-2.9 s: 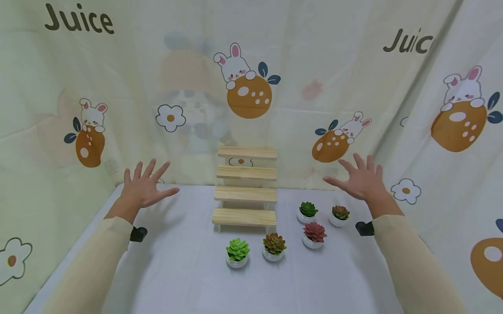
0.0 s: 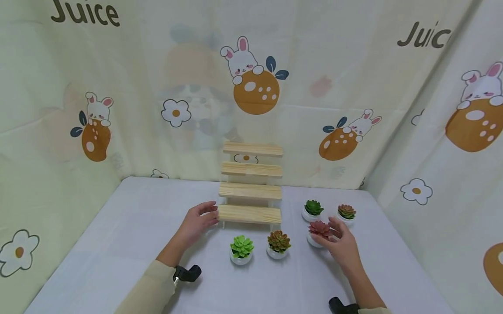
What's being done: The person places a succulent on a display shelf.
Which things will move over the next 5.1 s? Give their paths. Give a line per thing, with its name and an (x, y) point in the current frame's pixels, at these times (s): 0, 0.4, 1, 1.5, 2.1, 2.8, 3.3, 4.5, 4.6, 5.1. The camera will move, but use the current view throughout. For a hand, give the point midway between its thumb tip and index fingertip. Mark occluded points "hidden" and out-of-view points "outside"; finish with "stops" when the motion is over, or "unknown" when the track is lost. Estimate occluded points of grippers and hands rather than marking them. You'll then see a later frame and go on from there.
red succulent in white pot: (318, 234) (319, 234) (319, 234) (320, 232) (319, 224) (307, 208) (294, 197) (270, 174) (267, 172) (257, 160)
right hand: (327, 223) (325, 226) (323, 231) (322, 230) (323, 220) (313, 207) (300, 196) (276, 175) (274, 173) (263, 161)

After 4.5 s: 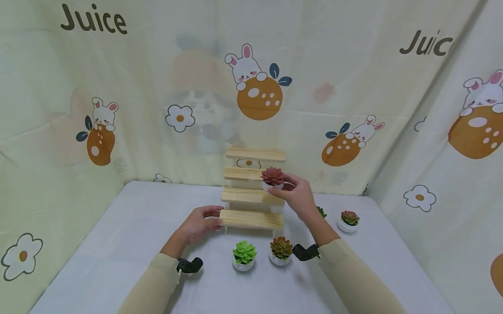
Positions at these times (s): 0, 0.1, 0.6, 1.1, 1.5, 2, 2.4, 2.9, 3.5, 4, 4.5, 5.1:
red succulent in white pot: (273, 179) (270, 177) (260, 165) (251, 151) (245, 144) stops
right hand: (279, 180) (277, 178) (266, 165) (257, 153) (253, 147) (249, 145) (249, 145) (251, 145) (258, 147) (275, 154) (302, 173) (329, 204)

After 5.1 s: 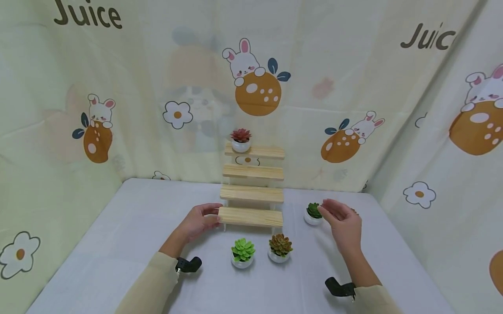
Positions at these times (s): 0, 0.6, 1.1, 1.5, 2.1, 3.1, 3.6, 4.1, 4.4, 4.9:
small pink-green succulent in white pot: (348, 218) (348, 218) (348, 218) (348, 217) (348, 217) (348, 216) (348, 218) (348, 218) (346, 215) (340, 210)
right hand: (328, 202) (351, 219) (362, 218) (357, 216) (354, 215) (353, 215) (352, 216) (351, 214) (349, 212) (343, 206)

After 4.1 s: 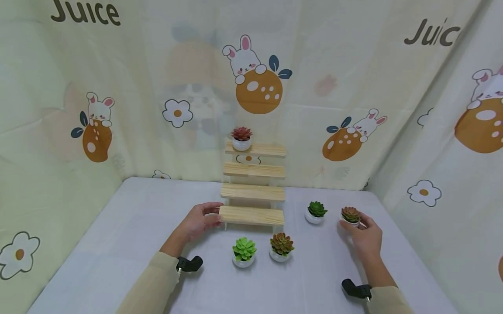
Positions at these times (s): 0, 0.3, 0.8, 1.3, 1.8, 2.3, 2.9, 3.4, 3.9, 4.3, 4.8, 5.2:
small pink-green succulent in white pot: (351, 217) (348, 214) (342, 209) (332, 205) (317, 198) (300, 188) (286, 176) (278, 165) (275, 150) (273, 142) stops
right hand: (353, 214) (351, 211) (345, 205) (336, 201) (323, 195) (307, 185) (293, 174) (285, 164) (282, 149) (280, 143) stops

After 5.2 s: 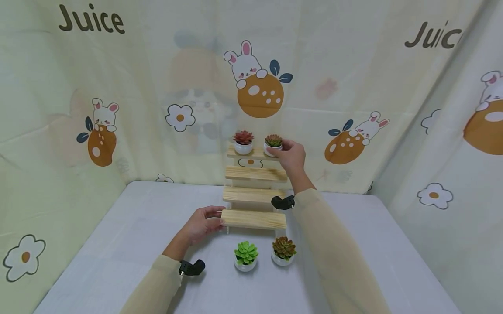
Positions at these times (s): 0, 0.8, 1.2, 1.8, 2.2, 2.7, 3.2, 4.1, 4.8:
right hand: (280, 145) (280, 144) (281, 145) (279, 145) (282, 148) (299, 157) (313, 178) (328, 206) (324, 210)

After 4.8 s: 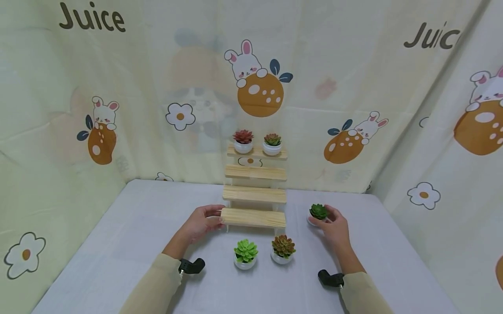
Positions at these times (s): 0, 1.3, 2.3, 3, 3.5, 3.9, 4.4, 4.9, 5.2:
dark green succulent in white pot: (317, 215) (318, 215) (313, 213) (307, 208) (299, 204) (292, 200) (282, 196) (275, 191) (272, 187)
right hand: (323, 209) (324, 213) (318, 209) (311, 204) (304, 201) (296, 198) (287, 193) (280, 189) (277, 185)

